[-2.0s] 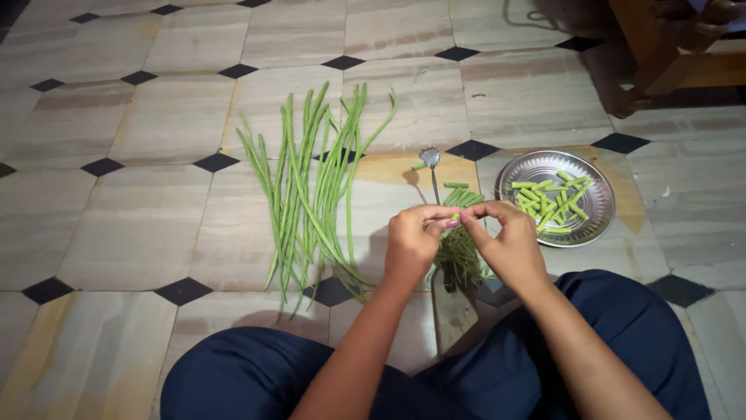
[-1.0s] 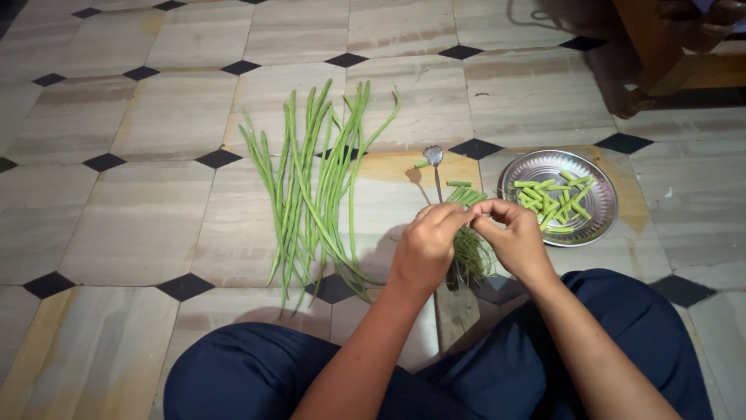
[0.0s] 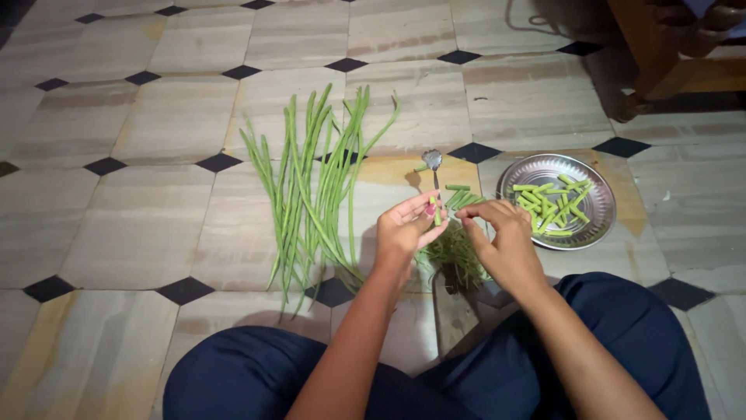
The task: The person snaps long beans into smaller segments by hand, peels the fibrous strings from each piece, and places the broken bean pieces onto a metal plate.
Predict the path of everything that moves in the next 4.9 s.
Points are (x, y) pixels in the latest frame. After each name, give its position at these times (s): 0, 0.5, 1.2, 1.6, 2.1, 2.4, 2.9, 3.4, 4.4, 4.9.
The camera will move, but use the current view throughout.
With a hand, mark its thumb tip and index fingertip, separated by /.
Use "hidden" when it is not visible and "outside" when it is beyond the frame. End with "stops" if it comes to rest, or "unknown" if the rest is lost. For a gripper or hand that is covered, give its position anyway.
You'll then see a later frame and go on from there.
short pale green bean segment: (436, 211) (442, 213) (445, 219) (447, 221) (452, 230) (453, 233) (453, 234) (455, 242) stops
left hand: (432, 212)/(435, 195) (438, 214)/(438, 198) (442, 217)/(441, 205) (444, 219)/(441, 209) (448, 230)/(452, 216) (450, 230)/(457, 220) (448, 230)/(455, 221) (454, 234)/(459, 228) (446, 242)/(453, 232) (447, 237)/(456, 230)
right hand: (465, 224)/(463, 216) (452, 231)/(456, 220) (456, 233)/(459, 226) (455, 237)/(462, 227) (460, 235)/(469, 224) (488, 214)/(494, 210) (460, 228)/(466, 219) (464, 231)/(468, 221) (459, 234)/(461, 224) (460, 233)/(462, 224)

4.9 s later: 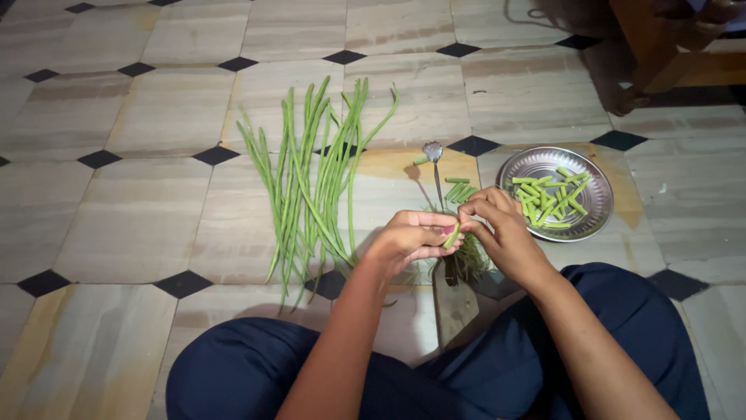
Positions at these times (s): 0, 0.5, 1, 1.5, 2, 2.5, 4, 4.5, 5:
short pale green bean segment: (452, 237) (451, 238) (447, 229) (410, 196) (427, 208) (445, 218) (453, 232) (400, 195) (430, 206)
left hand: (448, 232)/(457, 225) (448, 233)/(455, 224) (447, 225)/(451, 212) (405, 195)/(409, 178) (425, 206)/(429, 190) (443, 215)/(448, 203) (450, 226)/(455, 211) (396, 197)/(395, 175) (426, 207)/(430, 190)
right hand: (462, 227)/(464, 218) (462, 228)/(462, 222) (467, 230)/(458, 222) (466, 238)/(472, 232) (510, 201)/(504, 195) (478, 209)/(487, 205) (468, 225)/(460, 209) (456, 242)/(455, 233) (477, 209)/(479, 202)

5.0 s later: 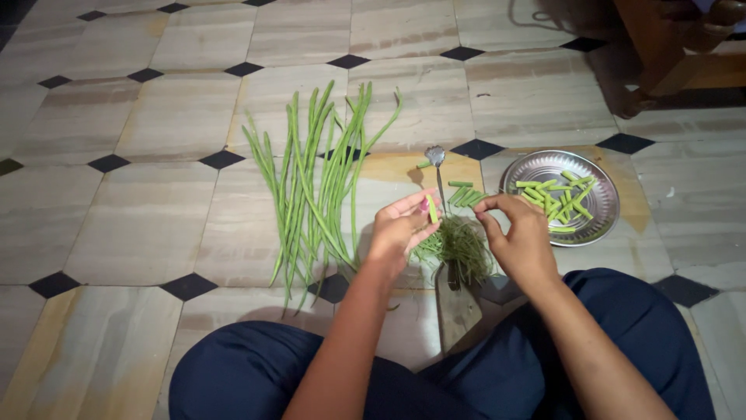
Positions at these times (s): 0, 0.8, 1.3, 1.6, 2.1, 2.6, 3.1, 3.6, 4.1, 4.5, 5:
short pale green bean segment: (432, 209) (453, 223) (453, 224) (453, 226) (453, 227) (453, 227) (452, 224) (455, 227) (456, 224) stops
left hand: (428, 210)/(432, 194) (451, 216)/(454, 206) (451, 218)/(455, 206) (452, 220)/(458, 208) (452, 221)/(457, 209) (452, 219)/(456, 209) (449, 219)/(454, 209) (457, 222)/(461, 211) (456, 219)/(462, 195) (461, 215)/(466, 193) (457, 220)/(454, 195)
right hand: (479, 212)/(481, 206) (461, 222)/(462, 209) (462, 222)/(466, 208) (463, 224)/(467, 215) (462, 225)/(467, 211) (461, 225)/(466, 214) (460, 225)/(466, 215) (468, 223)/(468, 220) (467, 221)/(467, 225) (470, 216)/(463, 224) (469, 213)/(472, 207)

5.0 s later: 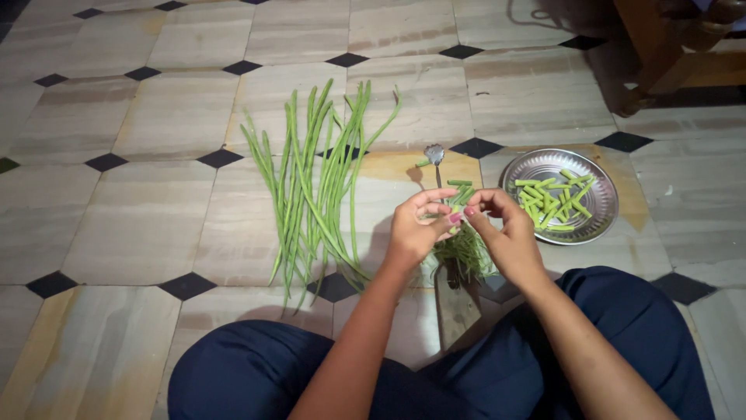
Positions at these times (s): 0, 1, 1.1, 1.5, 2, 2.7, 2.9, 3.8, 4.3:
short pale green bean segment: (455, 219) (461, 218) (459, 220) (459, 224) (432, 210) (435, 213) (438, 215) (452, 213) (457, 211)
left hand: (456, 220)/(454, 195) (463, 226)/(459, 192) (463, 229)/(458, 194) (465, 231)/(458, 195) (429, 208)/(420, 186) (430, 215)/(427, 189) (432, 218)/(431, 191) (434, 212)/(431, 194) (438, 215)/(438, 193)
right hand: (469, 213)/(471, 206) (471, 219)/(478, 212) (472, 218)/(478, 212) (469, 221)/(473, 214) (463, 229)/(465, 222) (477, 211)/(474, 206) stops

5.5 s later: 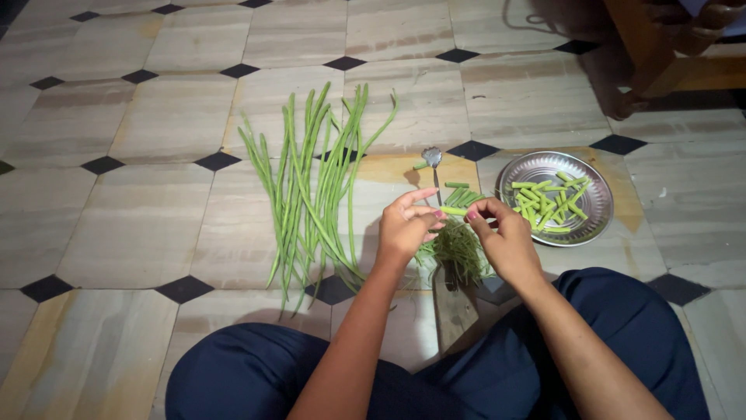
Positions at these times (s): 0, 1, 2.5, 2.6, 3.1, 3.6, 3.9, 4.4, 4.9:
short darker green bean segment: (473, 201) (473, 201) (473, 201) (473, 201) (456, 207) (439, 213) (429, 217) (456, 215) (457, 222)
left hand: (435, 216)/(434, 191) (444, 222)/(442, 192) (420, 222)/(428, 204) (429, 219)/(427, 211) (429, 223)/(428, 202) (431, 211)/(437, 206) (449, 216)/(451, 204) (456, 219)/(459, 207) (461, 230)/(452, 222)
right hand: (470, 213)/(471, 210) (459, 225)/(451, 219) (544, 203)/(545, 198) (536, 205)/(538, 200) (475, 215)/(469, 209) (470, 213)/(472, 208) (467, 210)/(463, 194) (464, 231)/(464, 217) (471, 219)/(469, 209)

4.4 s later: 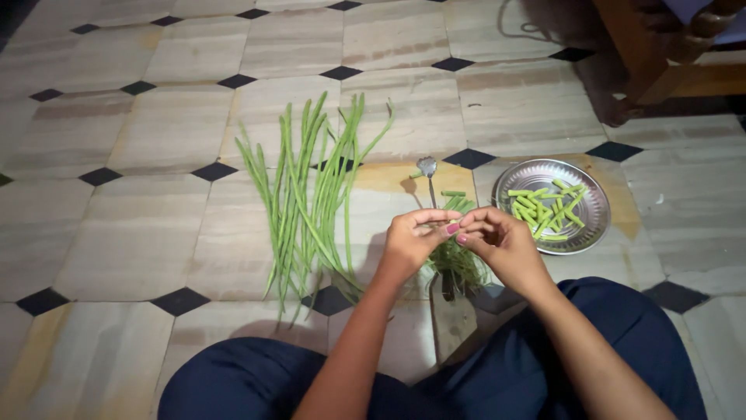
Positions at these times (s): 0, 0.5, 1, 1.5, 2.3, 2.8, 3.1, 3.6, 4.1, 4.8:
short darker green bean segment: (452, 224) (454, 231) (446, 240) (429, 217) (448, 233) (454, 239) (454, 244) (454, 246) (455, 246) (430, 224)
left hand: (453, 228)/(456, 216) (458, 238)/(449, 231) (455, 228)/(449, 227) (418, 207)/(421, 208) (445, 220)/(457, 220) (453, 226)/(458, 228) (455, 229)/(461, 232) (455, 233)/(458, 235) (455, 230)/(458, 234) (425, 213)/(437, 210)
right hand: (461, 240)/(461, 226) (468, 227)/(465, 218) (473, 221)/(472, 221) (474, 222)/(472, 222) (477, 223)/(480, 210) (464, 231)/(470, 220) (464, 232)/(469, 223) (464, 235)/(469, 226) (465, 235)/(465, 225) (474, 230)/(483, 226)

